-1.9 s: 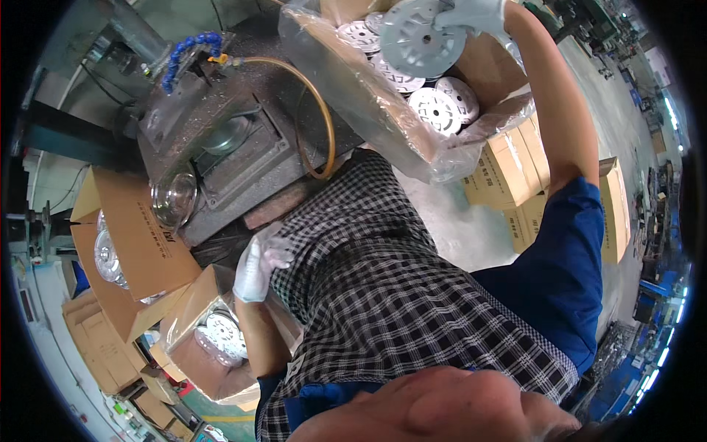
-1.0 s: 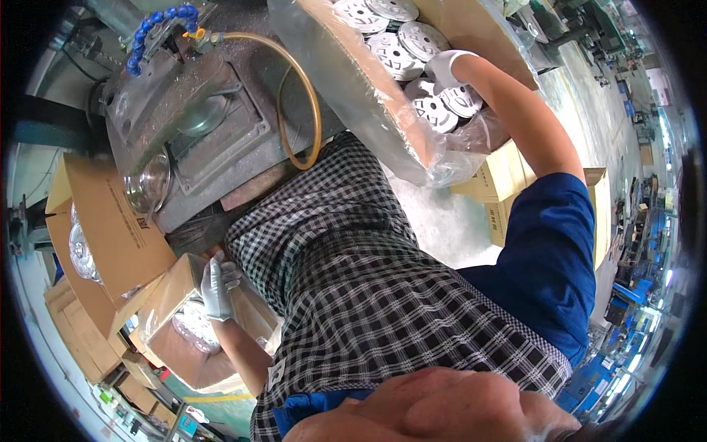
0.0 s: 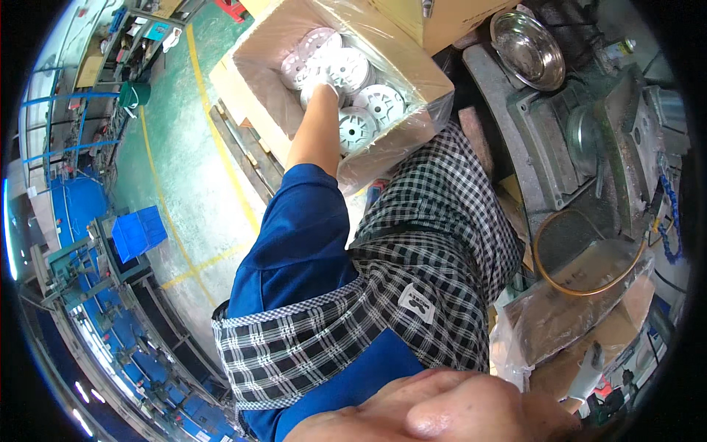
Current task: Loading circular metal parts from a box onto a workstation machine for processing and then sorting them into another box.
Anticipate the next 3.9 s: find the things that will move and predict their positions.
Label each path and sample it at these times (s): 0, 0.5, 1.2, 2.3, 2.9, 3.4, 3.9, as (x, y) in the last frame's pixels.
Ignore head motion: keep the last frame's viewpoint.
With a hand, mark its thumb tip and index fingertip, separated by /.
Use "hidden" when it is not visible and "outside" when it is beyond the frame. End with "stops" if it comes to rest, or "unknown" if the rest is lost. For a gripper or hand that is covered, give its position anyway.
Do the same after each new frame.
round silver metal disc: (323, 95) (320, 54) (530, 294) (639, 114) (634, 109) (632, 105) (626, 104)
left hand: (327, 69)/(323, 63) (302, 55)/(306, 56) (525, 273)/(541, 259) (653, 117)/(641, 91) (647, 110)/(622, 69) (643, 105)/(617, 70) (639, 101)/(615, 63)
right hand: (591, 350)/(594, 344) (585, 351)/(592, 342) (554, 283)/(537, 250) (503, 263)/(507, 258) stops

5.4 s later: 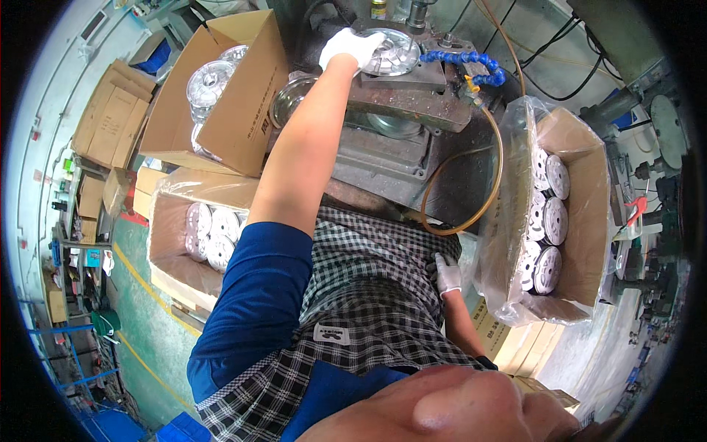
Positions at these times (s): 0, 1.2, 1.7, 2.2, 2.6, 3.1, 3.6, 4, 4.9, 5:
round silver metal disc: hidden (371, 49) (319, 224) (555, 189) (543, 175) (530, 159) hidden hidden hidden hidden
round silver metal disc: hidden hidden hidden hidden hidden hidden (219, 253) (238, 245) (188, 225) (179, 223)
right hand: (436, 255)/(434, 257) (437, 252)/(435, 254) (429, 290)/(446, 243) (583, 188)/(582, 192) (553, 171)/(550, 176) (541, 172)/(549, 180) (583, 161)/(583, 166) (611, 181)/(608, 184) (581, 213)/(580, 194) (573, 223)/(568, 205)

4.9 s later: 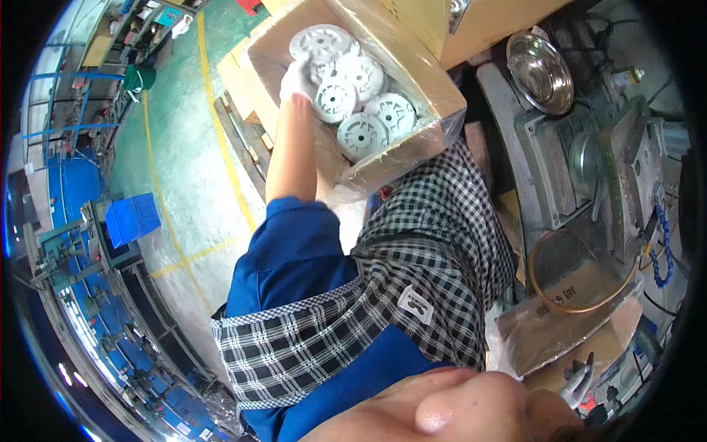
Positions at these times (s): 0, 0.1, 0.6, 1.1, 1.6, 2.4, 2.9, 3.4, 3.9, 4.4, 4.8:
round silver metal disc: (324, 52) (322, 45) (518, 142) (515, 214) (529, 199) (611, 130) (608, 128) stops
left hand: (308, 54)/(311, 54) (303, 57)/(305, 55) (485, 157)/(486, 144) (522, 218)/(534, 166) (551, 220)/(562, 174) (629, 141)/(613, 101) (624, 137)/(604, 101) (623, 139)/(600, 104) (624, 146)/(602, 107) (624, 144)/(602, 105) (622, 138)/(601, 102)
right hand: (587, 369)/(596, 358) (581, 370)/(588, 356) (536, 273)/(502, 252) (521, 252)/(522, 238) (546, 243)/(541, 230) (474, 265)/(473, 260) (474, 256)/(471, 253) (478, 261)/(477, 258) stops

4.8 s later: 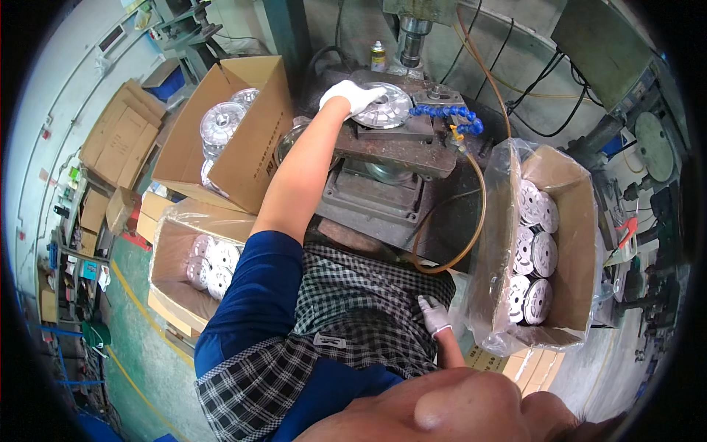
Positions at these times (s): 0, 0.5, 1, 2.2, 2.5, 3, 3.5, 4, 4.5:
round silver metal disc: (381, 106) (380, 102) (381, 103) (384, 104) (382, 103) (378, 97) (288, 242) (549, 256) (525, 247)
left hand: (384, 93)/(354, 96) (384, 93)/(359, 93) (382, 93)/(359, 90) (383, 91)/(358, 94) (382, 93)/(356, 92) (370, 70)/(350, 75) (303, 225)/(312, 233) (373, 249)/(384, 261) (245, 235)/(262, 239)
right hand: (420, 298)/(416, 300) (423, 295)/(418, 298) (426, 290)/(419, 295) (430, 291)/(421, 296) (430, 290)/(422, 294) (435, 288)/(425, 292) (404, 316)/(413, 286) (566, 247)/(569, 237) (536, 244)/(541, 243)

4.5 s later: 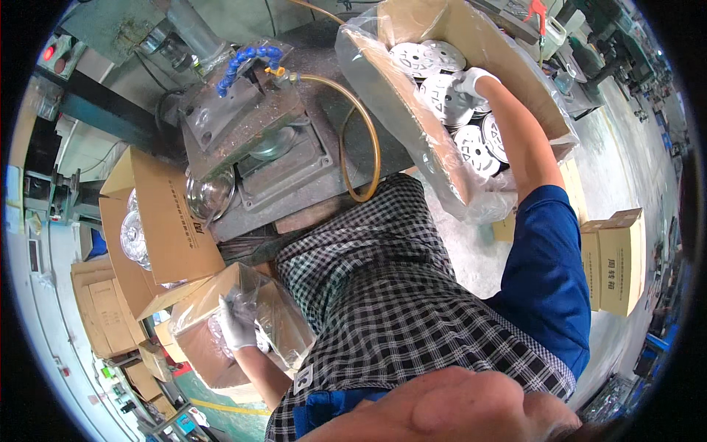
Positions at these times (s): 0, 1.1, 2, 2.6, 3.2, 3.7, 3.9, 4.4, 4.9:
round silver metal disc: hidden (261, 337) (245, 349) (283, 269) (282, 223) (213, 120) (220, 114) stops
left hand: (217, 297)/(232, 287) (227, 357)/(233, 349) (240, 344)/(237, 347) (273, 297)/(271, 283) (280, 214)/(254, 200) (204, 115)/(187, 125) (211, 108)/(195, 119) (215, 110)/(207, 128) (214, 110)/(208, 128)
right hand: (458, 89)/(463, 84) (471, 26)/(474, 22) (432, 147)/(418, 129) (323, 207)/(307, 251) (323, 211)/(316, 207) (389, 221)/(388, 225) (388, 220)/(388, 224) stops

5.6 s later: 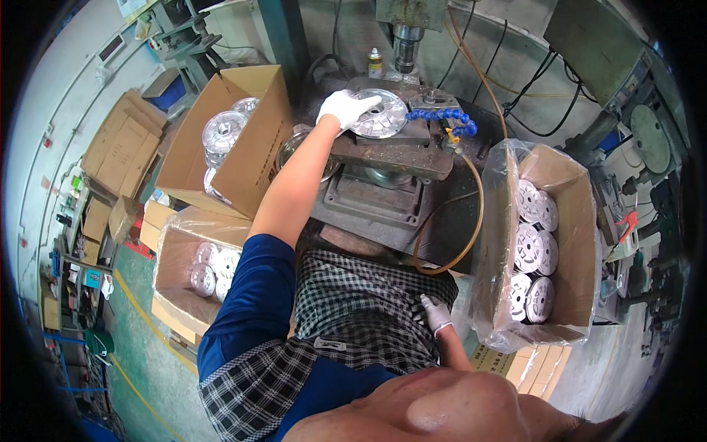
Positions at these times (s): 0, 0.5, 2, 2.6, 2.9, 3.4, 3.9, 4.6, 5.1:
round silver metal disc: (377, 114) (379, 110) (380, 108) (381, 110) (381, 110) (380, 109) (379, 103) (380, 99) (256, 196)
left hand: (379, 103)/(355, 102) (379, 99)/(354, 100) (377, 97)/(354, 100) (378, 97)/(354, 100) (380, 98)/(356, 102) (381, 98)/(355, 101) (360, 81)/(350, 88) (352, 88)/(347, 94) (281, 196)/(302, 186)
right hand: (423, 296)/(417, 301) (423, 294)/(418, 300) (429, 290)/(420, 296) (431, 291)/(421, 296) (432, 291)/(421, 295) (432, 291)/(421, 296) (435, 289)/(423, 293) (436, 290)/(423, 294) (410, 302)/(412, 290)

